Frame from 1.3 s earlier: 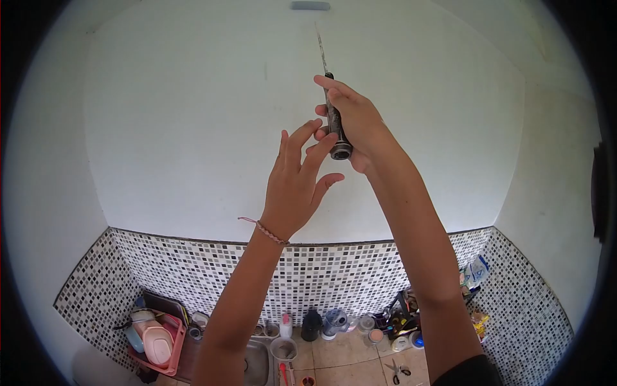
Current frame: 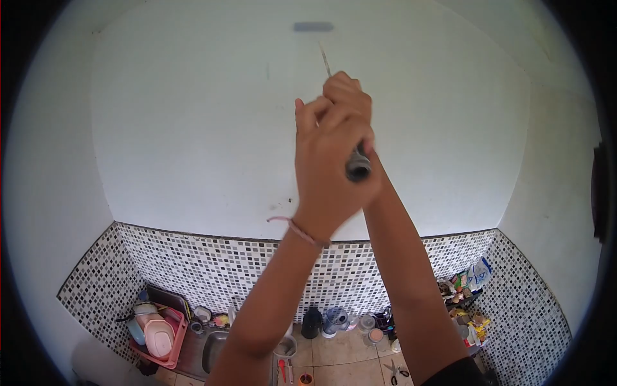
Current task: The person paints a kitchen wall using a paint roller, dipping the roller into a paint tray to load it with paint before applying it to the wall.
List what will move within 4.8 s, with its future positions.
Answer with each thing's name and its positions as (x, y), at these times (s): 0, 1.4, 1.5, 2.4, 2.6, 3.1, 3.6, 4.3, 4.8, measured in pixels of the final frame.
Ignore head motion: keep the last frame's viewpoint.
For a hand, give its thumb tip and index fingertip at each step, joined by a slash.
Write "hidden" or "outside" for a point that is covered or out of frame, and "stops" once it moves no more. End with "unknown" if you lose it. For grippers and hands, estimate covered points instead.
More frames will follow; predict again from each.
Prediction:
long-handled paint roller: (328, 66) (357, 41) (354, 39) (351, 8) outside outside outside (394, 11) outside
left hand: (367, 146)/(363, 152) (358, 128)/(367, 122) (354, 130)/(360, 121) (336, 56)/(342, 51) (339, 29)/(339, 20) (322, 24)/(324, 17) (370, 11)/(370, 6) (372, 22)/(372, 8) (358, 2)/outside
right hand: (315, 109)/(330, 110) (310, 78)/(336, 88) (305, 77)/(333, 88) (295, 24)/(308, 30) outside/(308, 5) (291, 6)/(299, 3) outside (304, 9)/(327, 15) outside

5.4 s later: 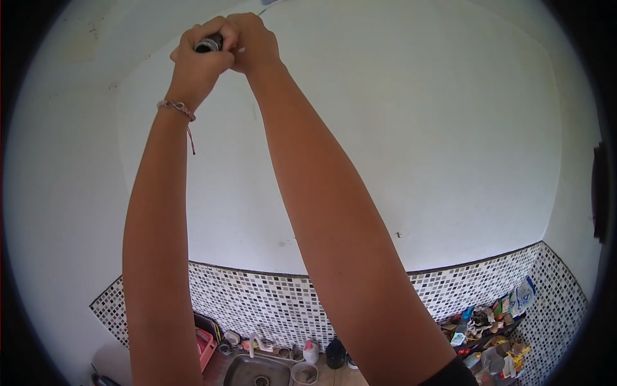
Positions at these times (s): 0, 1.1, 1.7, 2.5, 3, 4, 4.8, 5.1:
long-handled paint roller: (263, 12) (233, 42) (248, 18) (250, 59) (250, 117) (292, 278) (287, 272) (281, 241)
left hand: (225, 60)/(221, 52) (197, 118)/(188, 110) (223, 84)/(218, 77) (226, 148)/(227, 138) (235, 227)/(236, 224) (291, 370)/(293, 370) (281, 346)/(265, 330) (290, 310)/(266, 280)
right hand: (218, 53)/(225, 43) (201, 94)/(208, 91) (222, 70)/(224, 62) (230, 110)/(237, 108) (233, 173)/(244, 175) (279, 337)/(284, 338) (281, 338)/(277, 330) (355, 342)/(355, 330)

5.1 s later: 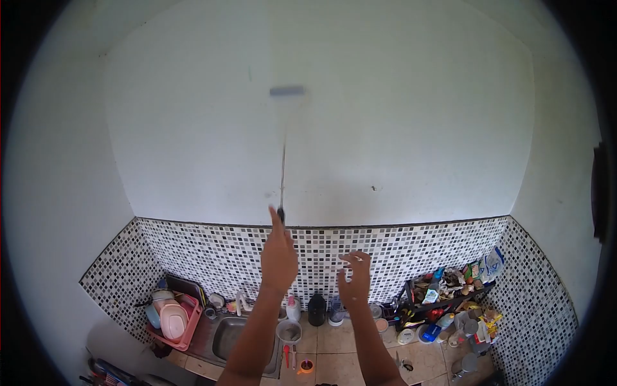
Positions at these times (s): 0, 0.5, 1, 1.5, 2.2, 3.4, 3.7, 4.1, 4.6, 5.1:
long-handled paint roller: (282, 174) (268, 33) (254, 44) (267, 87) (267, 68) (315, 154) (293, 74) (250, 99) (253, 92) (272, 198)
left hand: (290, 235)/(269, 209) (274, 61)/(268, 70) (250, 73)/(243, 85) (262, 121)/(253, 131) (271, 95)/(263, 106) (331, 200)/(325, 203) (310, 103)/(301, 110) (251, 134)/(242, 142) (252, 129)/(244, 135) (276, 257)/(267, 254)
right hand: (344, 271)/(344, 258) (388, 294)/(386, 292) (386, 299)/(382, 298) (395, 320)/(390, 321) (374, 329)/(370, 329) (381, 355)/(380, 348) (391, 351)/(387, 350) (387, 354)/(384, 356) (346, 275)/(343, 278) (332, 338)/(329, 342)

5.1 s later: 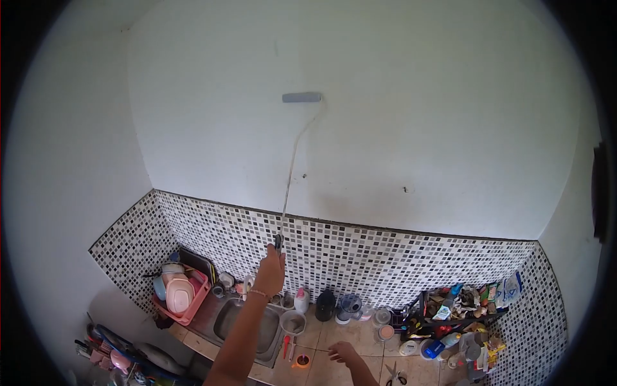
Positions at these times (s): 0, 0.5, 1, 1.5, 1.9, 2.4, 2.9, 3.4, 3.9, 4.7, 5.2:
long-handled paint roller: (288, 188) (274, 94) (289, 239) (287, 261) (286, 296) (189, 343) outside outside outside outside outside
left hand: (283, 255)/(275, 250) (272, 138)/(262, 146) (284, 299)/(277, 297) (292, 332)/(287, 338) (290, 360)/(286, 356) outside outside outside outside outside outside
right hand: (331, 343)/(328, 346) (345, 338)/(342, 341) (335, 352)/(331, 354) (317, 355)/(312, 357) (279, 365)/(282, 362) outside outside outside outside outside outside

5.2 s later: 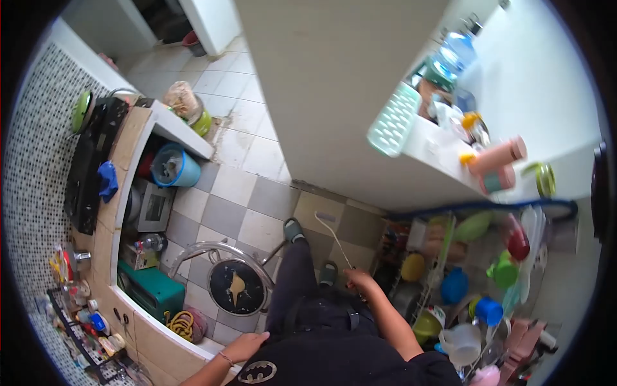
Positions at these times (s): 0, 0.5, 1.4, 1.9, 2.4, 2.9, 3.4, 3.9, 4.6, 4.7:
long-handled paint roller: (339, 247) (250, 194) (246, 85) (262, 84) (284, 77) (290, 65) (288, 45) (300, 43) (306, 53) (305, 53)
left hand: (267, 339)/(262, 341) (242, 310)/(250, 314) (169, 156)/(172, 167) (199, 73)/(204, 79) (254, 65)/(255, 65) (262, 51)/(265, 60) (264, 42)/(269, 47) (257, 50)/(255, 51) (262, 53)/(258, 54) (263, 53)/(258, 54)
right hand: (344, 271)/(347, 280) (264, 205)/(274, 211) (250, 92)/(253, 98) (254, 98)/(249, 100) (274, 86)/(273, 88) (280, 69)/(282, 72) (279, 45)/(281, 49) (292, 45)/(296, 47) (298, 55)/(296, 59) (297, 55)/(294, 60)

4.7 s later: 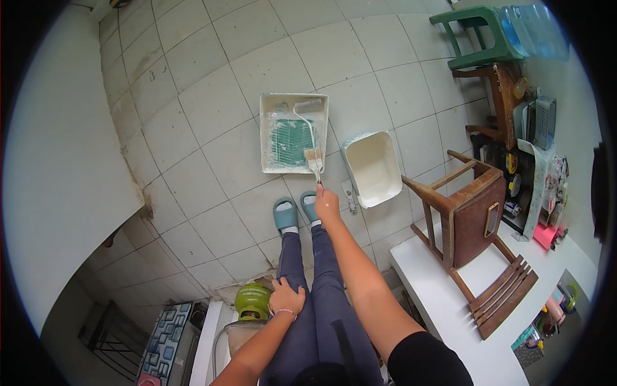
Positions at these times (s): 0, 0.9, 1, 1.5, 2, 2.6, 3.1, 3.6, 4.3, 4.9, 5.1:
long-handled paint roller: (314, 150) (298, 144) (298, 142) (299, 189) (294, 174) (293, 192) (313, 233) (307, 194) (327, 188) (318, 222) (311, 202)
paint tray: (294, 134) (293, 132) (293, 129) (293, 130) (293, 130) (293, 130) (297, 148) (298, 154) stops
right hand: (319, 185)/(318, 195) (301, 159)/(292, 175) (301, 159)/(292, 175) (305, 226)/(303, 237) (296, 205)/(293, 226) (298, 224)/(296, 241) (319, 259)/(318, 273) (313, 226)/(311, 239) (338, 209)/(337, 230) (327, 246)/(329, 264) (322, 228)/(325, 247)

